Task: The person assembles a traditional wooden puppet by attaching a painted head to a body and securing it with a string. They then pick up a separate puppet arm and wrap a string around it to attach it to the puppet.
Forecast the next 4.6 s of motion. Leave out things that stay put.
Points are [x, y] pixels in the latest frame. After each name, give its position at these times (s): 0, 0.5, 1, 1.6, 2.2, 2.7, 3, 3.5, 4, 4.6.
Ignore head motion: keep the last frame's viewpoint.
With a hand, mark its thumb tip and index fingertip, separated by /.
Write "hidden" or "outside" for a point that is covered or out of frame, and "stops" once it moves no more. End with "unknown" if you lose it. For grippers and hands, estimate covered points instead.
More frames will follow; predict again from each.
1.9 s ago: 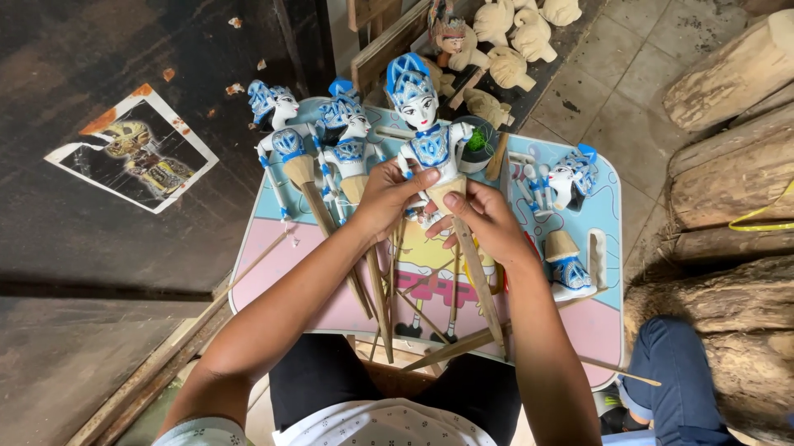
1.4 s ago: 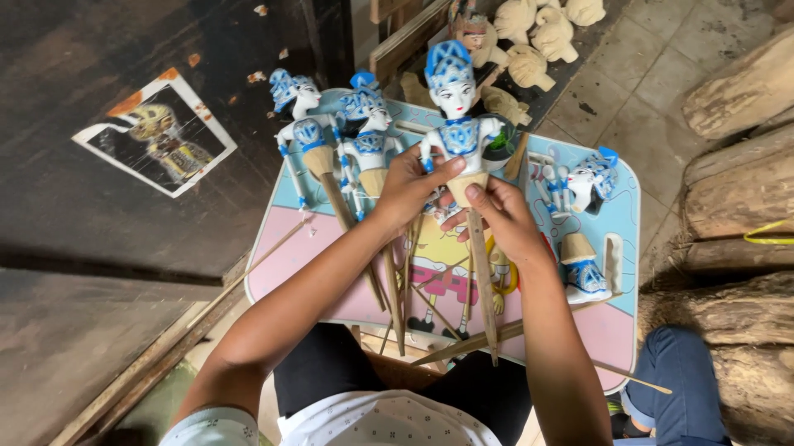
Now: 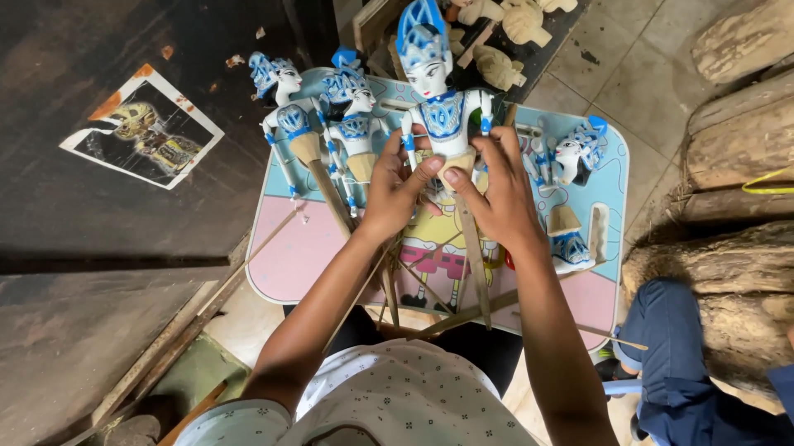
blue and white rod puppet with tall crown: [447, 126] [450, 111] [433, 106] [447, 133] [459, 150] [422, 138] [355, 136] [316, 130] [317, 134] [319, 136]
left hand: [439, 156]/[427, 128] [442, 139]/[428, 109] [424, 133]/[411, 107] [444, 157]/[427, 132] [463, 182]/[422, 147] [425, 177]/[379, 141] [350, 171]/[302, 136] [308, 160]/[269, 140] [313, 169]/[272, 149] [354, 184]/[277, 141]
right hand: [451, 169]/[468, 152] [459, 152]/[469, 134] [510, 155]/[514, 116] [460, 182]/[453, 185] [466, 202]/[464, 198] [430, 187]/[428, 194] [361, 186]/[369, 189] [322, 177]/[337, 186] [328, 186]/[348, 172] [379, 215]/[372, 197]

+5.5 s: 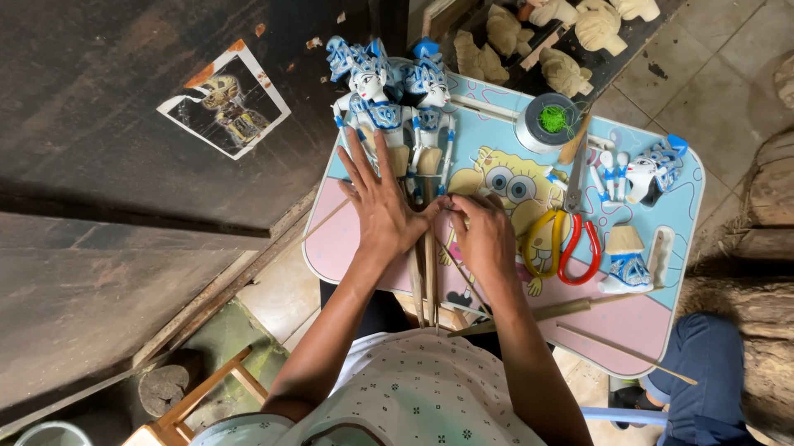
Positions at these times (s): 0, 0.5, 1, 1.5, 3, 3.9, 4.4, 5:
left hand: [446, 205]/[375, 127] [437, 225]/[399, 134] [431, 237]/[408, 144] [426, 239]/[411, 145] [513, 210]/[515, 167] [529, 191]/[538, 181] [541, 185]/[548, 185] [539, 187]/[544, 187]
right hand: [452, 215]/[451, 200] [491, 223]/[491, 212] [479, 262]/[475, 259] [480, 270]/[488, 271] [537, 211]/[543, 180] [596, 202]/[601, 192] stops

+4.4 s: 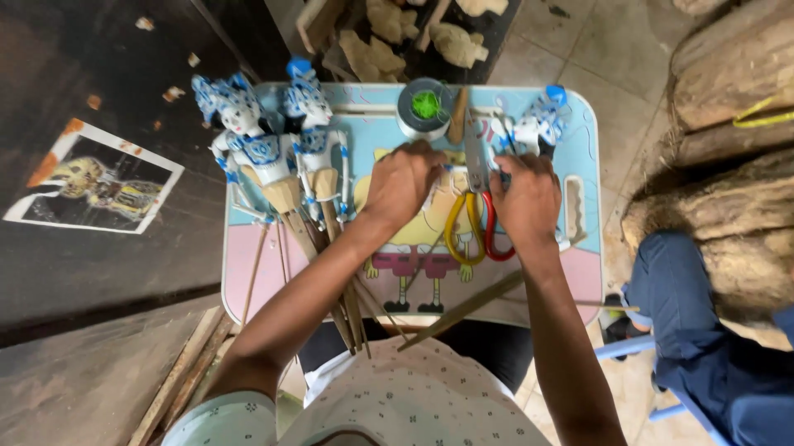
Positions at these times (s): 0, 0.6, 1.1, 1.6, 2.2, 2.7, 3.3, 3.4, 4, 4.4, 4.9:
white puppet upper arm with blue band: hidden hidden hidden hidden hidden [504, 125] [466, 142] stops
white puppet forearm with blue cuff: [448, 165] [430, 170] [448, 164] [441, 159] [434, 155] [436, 158] [443, 165] [441, 165] [441, 168] [451, 196] [435, 196]
left hand: [438, 170]/[446, 167] [426, 176]/[432, 175] [437, 181]/[443, 172] [441, 172]/[444, 150] [436, 170]/[436, 152] [438, 173]/[438, 156] [443, 179]/[444, 162] [442, 180]/[443, 163] [444, 184]/[445, 167] stops
right hand: [495, 174]/[496, 161] [491, 172]/[492, 159] [463, 159]/[464, 139] [452, 156]/[450, 131] [493, 161]/[489, 151] [506, 155]/[504, 142] [455, 156]/[458, 149] stops

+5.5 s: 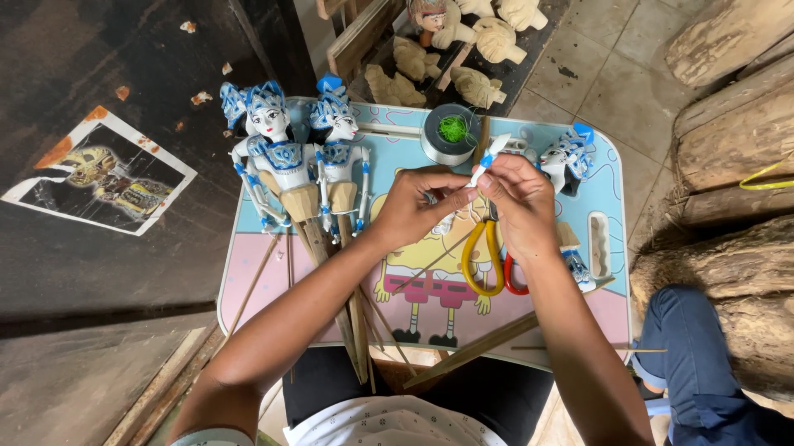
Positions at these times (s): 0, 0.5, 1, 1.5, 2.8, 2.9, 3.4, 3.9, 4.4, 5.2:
white puppet upper arm with blue band: [486, 161] [412, 99] [430, 110] [439, 108] [491, 171] [492, 171] [491, 173] [476, 176] [456, 193] [459, 201]
white puppet forearm with blue cuff: [436, 195] [412, 171] [418, 183] hidden hidden hidden hidden hidden hidden [423, 237]
left hand: [474, 195]/[479, 182] [417, 138]/[427, 127] [424, 149]/[439, 145] [427, 148]/[442, 143] [462, 190]/[470, 175] [463, 189]/[469, 174] [462, 189]/[472, 175] [455, 209]/[454, 191] [437, 213]/[437, 203] [267, 241]/[265, 230]
right hand: [482, 176]/[489, 163] [438, 200]/[438, 185] [491, 174]/[486, 166] [519, 158]/[519, 150] [477, 180]/[480, 169] [477, 179]/[479, 168] [469, 186]/[471, 174] [462, 196]/[475, 199] [463, 210]/[480, 222] [303, 232]/[308, 223]

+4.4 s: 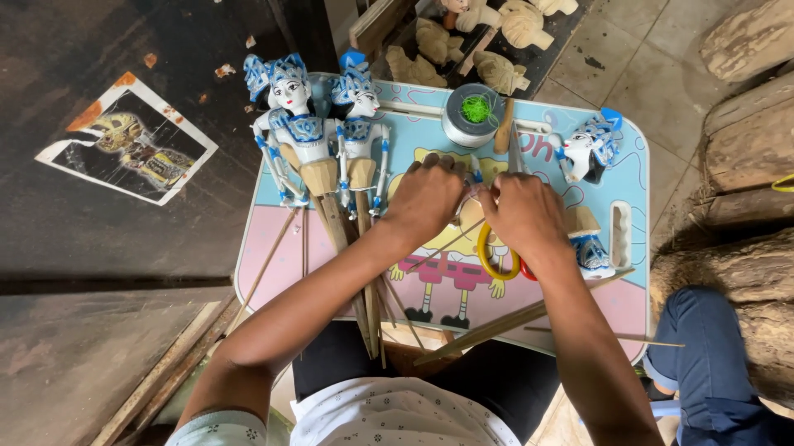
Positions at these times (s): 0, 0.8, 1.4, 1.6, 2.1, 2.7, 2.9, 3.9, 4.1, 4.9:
short thin white string: hidden hidden hidden [308, 200] [436, 160] [487, 162] [482, 168] [477, 152] [483, 149] [487, 155]
left hand: [456, 193]/[456, 184] [287, 211]/[285, 200] [287, 212]/[279, 193] [301, 211]/[296, 192] [419, 178]/[426, 166] [450, 174]/[461, 174] [439, 173]/[451, 175] [450, 150]/[457, 150] [449, 151]/[458, 151] [464, 153]/[463, 160]
right hand: [482, 191]/[498, 205] [323, 204]/[328, 195] [306, 193]/[309, 192] [317, 191]/[321, 191] [445, 162]/[443, 164] [508, 166]/[507, 167] [511, 174]/[510, 176] [500, 159]/[494, 157] [513, 153]/[510, 154] [504, 163]/[504, 149]

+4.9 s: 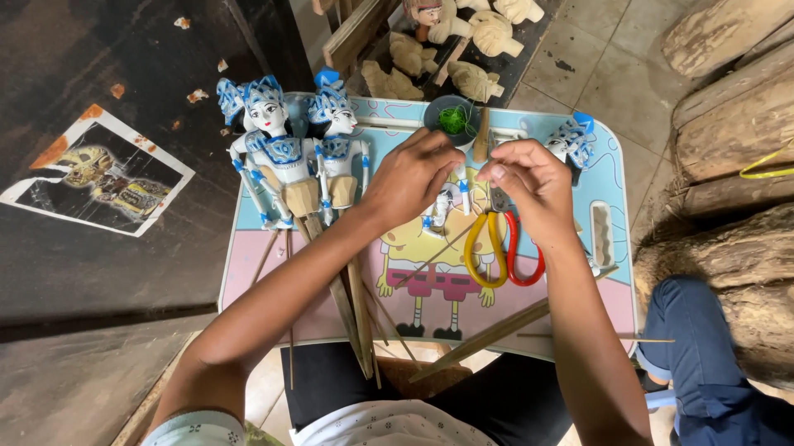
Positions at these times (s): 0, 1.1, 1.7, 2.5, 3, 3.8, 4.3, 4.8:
short thin white string: [476, 162] [448, 192] [439, 200] [460, 177] [458, 162] [450, 159] stops
left hand: [454, 162]/[454, 168] [408, 240]/[406, 224] [405, 363]/[386, 342] [431, 202]/[425, 205] [448, 169]/[453, 166] [445, 169]/[448, 162] [437, 165]/[443, 161] [438, 169]/[444, 162]
right hand: [495, 168]/[493, 155] [448, 190]/[445, 192] [440, 200]/[437, 202] [464, 181]/[461, 178] [476, 168]/[473, 167] [468, 191]/[469, 188] stops

